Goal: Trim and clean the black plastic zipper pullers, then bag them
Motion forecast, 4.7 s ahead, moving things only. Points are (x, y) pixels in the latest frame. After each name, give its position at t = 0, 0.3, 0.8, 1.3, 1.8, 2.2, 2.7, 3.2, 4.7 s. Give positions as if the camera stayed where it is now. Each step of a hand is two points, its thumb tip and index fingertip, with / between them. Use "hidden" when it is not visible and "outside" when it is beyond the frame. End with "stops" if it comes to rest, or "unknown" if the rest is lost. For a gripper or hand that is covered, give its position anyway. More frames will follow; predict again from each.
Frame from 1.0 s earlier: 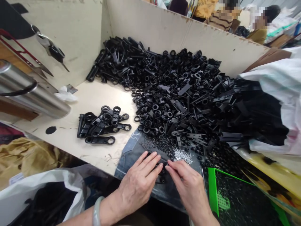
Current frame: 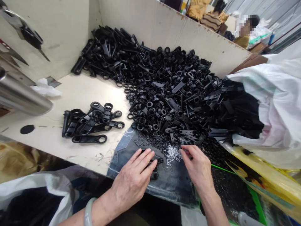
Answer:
right hand: (181, 148)/(180, 147) (178, 155)/(175, 150) (160, 171)/(155, 171) (156, 169)/(157, 173) (178, 160)/(174, 159) (185, 145)/(183, 141) (161, 182)/(160, 173) (160, 183)/(159, 179) (159, 185)/(158, 177)

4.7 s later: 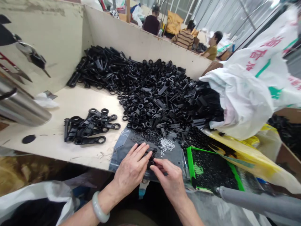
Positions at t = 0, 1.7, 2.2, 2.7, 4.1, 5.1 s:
grey electric screwdriver: (261, 204) (261, 204) (261, 204) (273, 204) (222, 153) (199, 143)
left hand: (146, 160)/(154, 152) (146, 160)/(154, 151) (146, 161)/(154, 152) (147, 160)/(153, 150) (145, 148)/(154, 141) (153, 148)/(158, 145)
right hand: (155, 166)/(154, 161) (182, 170)/(179, 160) (182, 176)/(178, 166) (237, 191)/(237, 176) (196, 146)/(201, 149) (176, 135)/(178, 138)

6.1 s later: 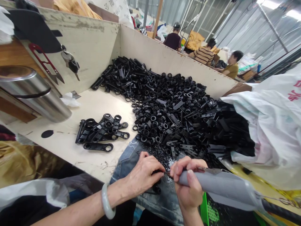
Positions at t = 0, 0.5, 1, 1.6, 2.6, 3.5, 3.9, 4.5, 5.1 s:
grey electric screwdriver: (219, 186) (217, 185) hidden hidden outside (230, 203) (226, 207) (232, 209) (223, 203)
left hand: (163, 174)/(166, 175) (163, 175)/(165, 176) (164, 173)/(164, 176) (165, 175)/(163, 178) (150, 174)/(158, 174) (156, 181)/(160, 185) (156, 182)/(159, 186) (153, 180)/(160, 173) (159, 182)/(162, 178)

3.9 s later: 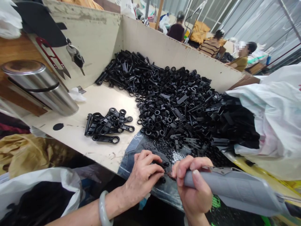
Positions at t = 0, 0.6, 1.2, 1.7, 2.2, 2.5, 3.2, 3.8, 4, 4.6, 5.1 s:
grey electric screwdriver: (230, 188) (236, 189) (227, 185) (227, 186) (223, 183) (218, 182) (229, 176) (236, 173) (234, 172) (248, 212) (232, 199)
left hand: (161, 170)/(164, 174) (158, 169)/(165, 163) (164, 171)/(167, 168) (163, 171)/(166, 169) (163, 172)/(166, 170) (163, 171)/(166, 171) (162, 170)/(165, 170) (160, 169)/(168, 168) (159, 176)/(165, 177) (165, 185)/(166, 177) (166, 182)/(168, 178)
right hand: (194, 167)/(196, 171) (196, 167)/(198, 171) (193, 165)/(194, 170) (193, 167)/(193, 170) (188, 166)/(189, 170) (181, 165)/(184, 170) unknown

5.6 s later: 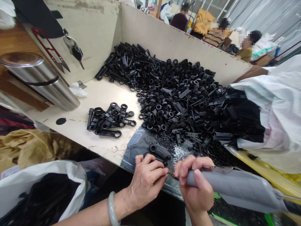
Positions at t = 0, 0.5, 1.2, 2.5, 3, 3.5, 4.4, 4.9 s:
grey electric screwdriver: (233, 187) (235, 192) (216, 187) hidden hidden hidden hidden hidden
bunch of black plastic zipper pullers: (160, 161) (160, 161) (159, 160) (160, 173) hidden hidden hidden hidden
left hand: (167, 172)/(170, 174) (167, 173)/(170, 173) (165, 172)/(165, 176) (157, 180)/(156, 171) unknown
right hand: (195, 168)/(197, 173) (197, 170)/(198, 175) (175, 167)/(180, 174) unknown

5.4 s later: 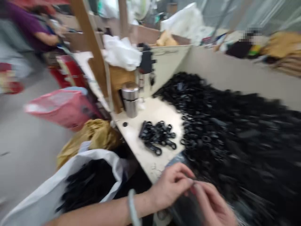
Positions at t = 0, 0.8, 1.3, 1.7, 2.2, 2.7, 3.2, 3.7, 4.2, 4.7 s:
black plastic zipper puller: hidden hidden hidden hidden (176, 144) (176, 143) (198, 200) (193, 208) (191, 208) (187, 207)
left hand: (198, 183)/(196, 180) (198, 190)/(193, 182) (199, 188)/(191, 166) (201, 189)/(188, 161) (196, 193)/(188, 163) (178, 145)/(183, 146) (211, 200)/(204, 192) (204, 218)/(198, 198) (194, 215)/(194, 202) (191, 214)/(189, 201)

